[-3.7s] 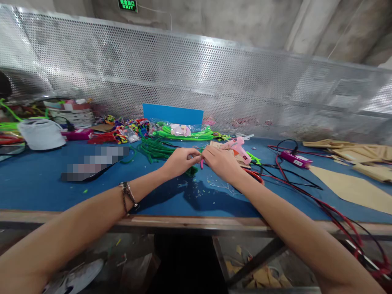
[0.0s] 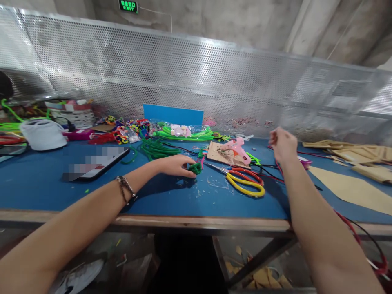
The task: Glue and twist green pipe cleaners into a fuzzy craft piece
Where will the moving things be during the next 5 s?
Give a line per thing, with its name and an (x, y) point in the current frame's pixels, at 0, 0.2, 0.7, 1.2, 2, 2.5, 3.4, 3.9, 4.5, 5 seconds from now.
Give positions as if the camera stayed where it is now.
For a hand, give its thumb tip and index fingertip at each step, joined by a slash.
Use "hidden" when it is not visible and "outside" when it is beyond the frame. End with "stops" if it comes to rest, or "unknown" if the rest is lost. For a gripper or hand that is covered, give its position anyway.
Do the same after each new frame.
short lime green pipe cleaner: (254, 159) (252, 157) (271, 138) (193, 165) (200, 153) stops
left hand: (196, 178)/(196, 172) (195, 178)/(196, 173) (194, 178)/(196, 171) (198, 150)/(199, 155) (198, 155)/(198, 164) (202, 157)/(204, 165) (200, 159)/(199, 169) (202, 158)/(204, 166) (201, 156)/(203, 166) (200, 156)/(200, 164)
right hand: (274, 129)/(269, 140) (251, 159)/(255, 160) (271, 148)/(266, 150) (202, 166)/(205, 171) (204, 151)/(204, 155) (204, 150)/(205, 152) (205, 157)/(203, 162) (204, 153)/(204, 154) (204, 153)/(204, 155) (206, 154)/(205, 158)

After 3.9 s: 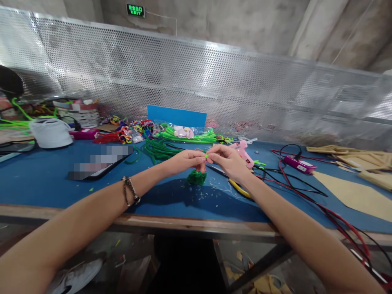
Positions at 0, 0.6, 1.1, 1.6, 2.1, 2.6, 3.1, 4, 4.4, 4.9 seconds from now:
left hand: (205, 160)/(207, 168) (205, 159)/(206, 168) (204, 158)/(204, 166) (206, 155)/(209, 164) (204, 160)/(202, 166) (205, 155)/(206, 162) (205, 157)/(209, 161) (203, 155)/(204, 163) stops

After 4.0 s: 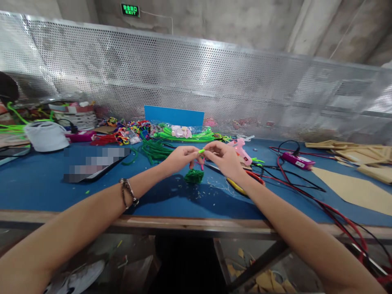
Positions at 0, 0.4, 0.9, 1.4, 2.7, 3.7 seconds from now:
dark green fuzzy craft piece: (194, 176) (194, 176) (194, 176) (195, 175) (192, 165) (193, 164)
short lime green pipe cleaner: (202, 152) (201, 155) (202, 155) (208, 150) (195, 163) hidden
left hand: (200, 154)/(201, 162) (200, 153)/(199, 160) (201, 157)/(200, 162) (197, 186)/(203, 171) (196, 175)/(196, 171) (197, 173)/(196, 170)
right hand: (204, 152)/(203, 152) (203, 156)/(204, 159) (203, 156)/(203, 159) (210, 151)/(209, 152) (198, 168)/(193, 166) (199, 168)/(194, 168)

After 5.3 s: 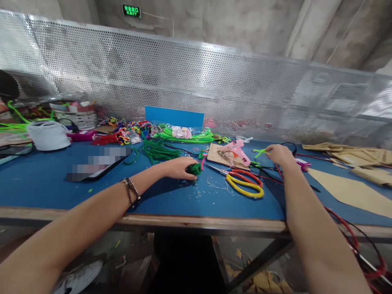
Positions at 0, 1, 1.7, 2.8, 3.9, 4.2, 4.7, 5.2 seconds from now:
short lime green pipe cleaner: (261, 152) (204, 155) stops
left hand: (196, 179)/(199, 170) (200, 159)/(197, 167) stops
right hand: (266, 154)/(262, 153) (205, 155)/(202, 156) (205, 154)/(206, 157) (209, 158)/(206, 162) (206, 158)/(204, 163) (205, 153)/(205, 154) (205, 160)/(203, 164) (204, 156)/(204, 159)

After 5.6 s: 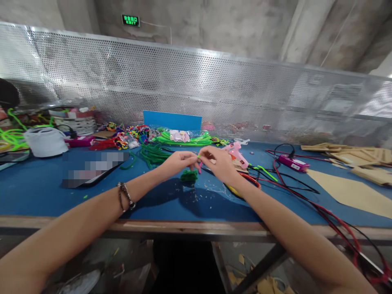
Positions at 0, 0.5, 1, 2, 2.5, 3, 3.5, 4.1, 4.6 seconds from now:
dark green fuzzy craft piece: (189, 177) (189, 177) (189, 177) (189, 177) (189, 177) (189, 177) (194, 170) stops
short lime green pipe cleaner: (198, 157) (201, 158) (202, 155) (200, 158) (200, 154) (199, 160) (200, 164) (193, 169) hidden
left hand: (198, 161)/(198, 168) (198, 161)/(198, 168) (199, 160)/(201, 166) (199, 160)/(197, 167) (199, 158)/(199, 166) (199, 171)/(199, 169) (192, 175)/(198, 169) (195, 178)/(198, 174) (195, 179)/(197, 172)
right hand: (200, 158)/(198, 160) (204, 159)/(205, 162) (202, 155)/(203, 157) (201, 160)/(201, 163) (200, 155)/(202, 158) (201, 161)/(199, 165) (202, 166)/(202, 167) (198, 172)/(192, 173) (196, 176)/(193, 177)

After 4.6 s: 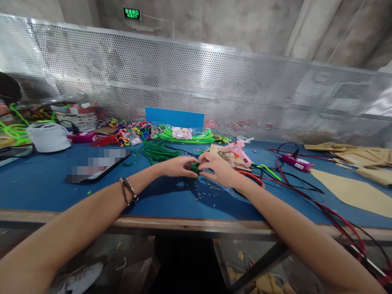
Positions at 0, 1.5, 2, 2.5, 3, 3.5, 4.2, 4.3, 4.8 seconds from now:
dark green fuzzy craft piece: (195, 167) (197, 168) (195, 162) (190, 176) stops
short lime green pipe cleaner: (270, 171) (272, 170) (280, 139) (195, 159) (200, 157) (199, 161) (203, 159) (201, 160) (205, 156)
left hand: (199, 177)/(201, 170) (199, 178)/(200, 169) (196, 171)/(199, 162) (199, 163)/(204, 167) (203, 160)/(199, 167) (204, 163)/(202, 169) (202, 160)/(199, 170) (202, 163)/(198, 171) (203, 160)/(205, 169)
right hand: (200, 174)/(196, 175) (263, 166)/(263, 169) (281, 128)/(276, 134) (206, 157)/(211, 159) (204, 159)/(207, 161) (209, 160)/(207, 165) (206, 159)/(205, 164) (207, 161)/(205, 167) (206, 156)/(206, 158)

